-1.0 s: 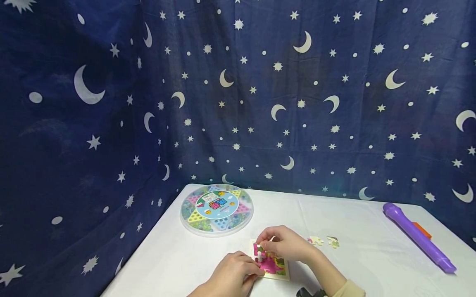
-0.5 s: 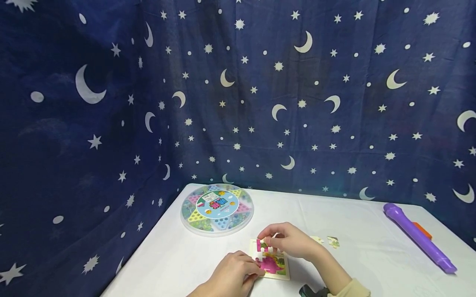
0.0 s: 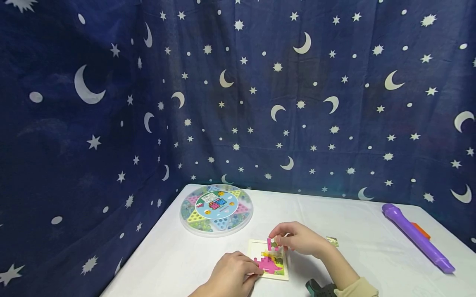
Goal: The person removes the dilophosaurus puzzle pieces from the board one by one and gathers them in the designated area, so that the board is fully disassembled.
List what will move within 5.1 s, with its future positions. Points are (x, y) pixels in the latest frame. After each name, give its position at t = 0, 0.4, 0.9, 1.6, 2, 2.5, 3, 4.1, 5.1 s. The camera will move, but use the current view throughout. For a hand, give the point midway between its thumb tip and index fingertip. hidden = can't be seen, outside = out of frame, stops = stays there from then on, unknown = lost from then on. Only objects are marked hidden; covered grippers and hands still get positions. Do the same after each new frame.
pink and green puzzle piece: (273, 244) (287, 243) (299, 249) (298, 253) stops
right hand: (274, 241) (289, 241) (303, 248) (303, 249) (299, 248) (292, 245) (282, 247) (270, 254) (270, 255)

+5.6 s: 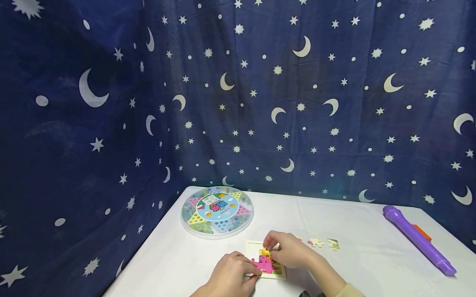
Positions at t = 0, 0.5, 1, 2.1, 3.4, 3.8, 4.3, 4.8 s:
pink and yellow puzzle piece: (265, 257) (264, 257) (268, 257) (305, 253) (316, 260) stops
right hand: (270, 254) (268, 254) (270, 252) (309, 250) (320, 255) (307, 253) (294, 253) (281, 259)

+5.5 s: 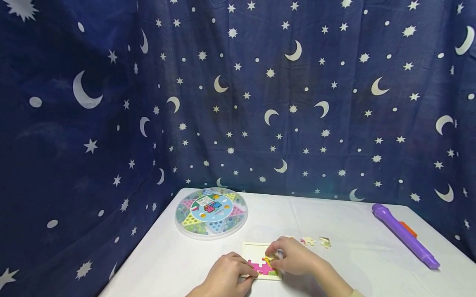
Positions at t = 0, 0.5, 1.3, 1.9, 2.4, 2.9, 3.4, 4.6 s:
yellow and green puzzle piece: (270, 261) (270, 260) (271, 259) (269, 259) (273, 246) (288, 246) (312, 246) (327, 258)
left hand: (257, 280) (257, 280) (257, 280) (267, 282) (269, 287) (269, 286) (269, 285) (250, 268)
right hand: (270, 264) (272, 262) (275, 261) (273, 262) (276, 249) (291, 247) (318, 246) (333, 253)

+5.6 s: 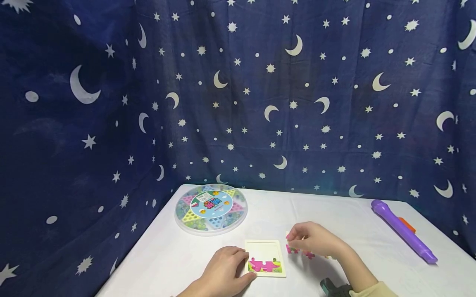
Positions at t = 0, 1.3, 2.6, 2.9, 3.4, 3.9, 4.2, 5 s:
pink and green corner puzzle piece: (255, 265) (255, 265) (256, 266) (256, 266) (257, 265) (257, 263) (260, 262) (281, 263)
square wooden puzzle board: (265, 258) (265, 258) (265, 258) (265, 258) (265, 258) (265, 258) (265, 258) (255, 259)
right hand: (292, 247) (260, 266) (260, 266) (261, 267) (260, 266) (259, 264) (262, 260) (282, 260)

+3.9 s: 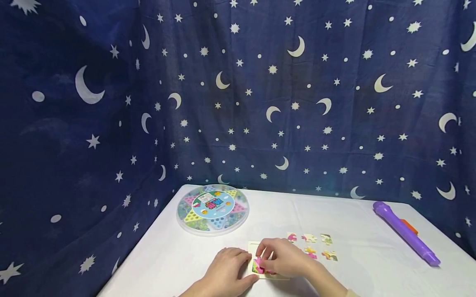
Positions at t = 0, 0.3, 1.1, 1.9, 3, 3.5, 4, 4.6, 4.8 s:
pink and green corner puzzle piece: (259, 264) (262, 262) (282, 264) (294, 265) (299, 273) stops
square wooden puzzle board: (269, 260) (269, 260) (256, 260) (251, 257) (253, 257) stops
left hand: (257, 271) (258, 272) (250, 265) (246, 262) (249, 265) stops
right hand: (261, 265) (263, 261) (284, 261) (296, 263) (287, 262) (270, 262) (259, 264) (255, 271) (255, 270)

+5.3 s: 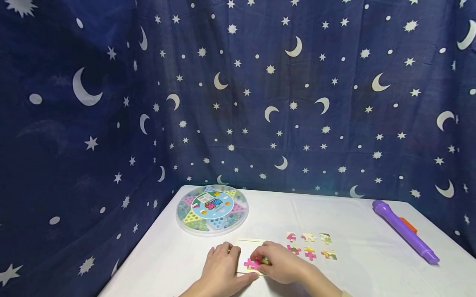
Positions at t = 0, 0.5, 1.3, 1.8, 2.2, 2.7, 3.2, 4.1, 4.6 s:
mostly pink puzzle piece: (253, 264) (253, 264) (254, 264) (266, 263) (281, 259) (293, 265) (307, 268) (319, 278) (320, 279)
right hand: (256, 269) (257, 268) (256, 267) (266, 263) (282, 259) (295, 264) (309, 268) (322, 277) (324, 276)

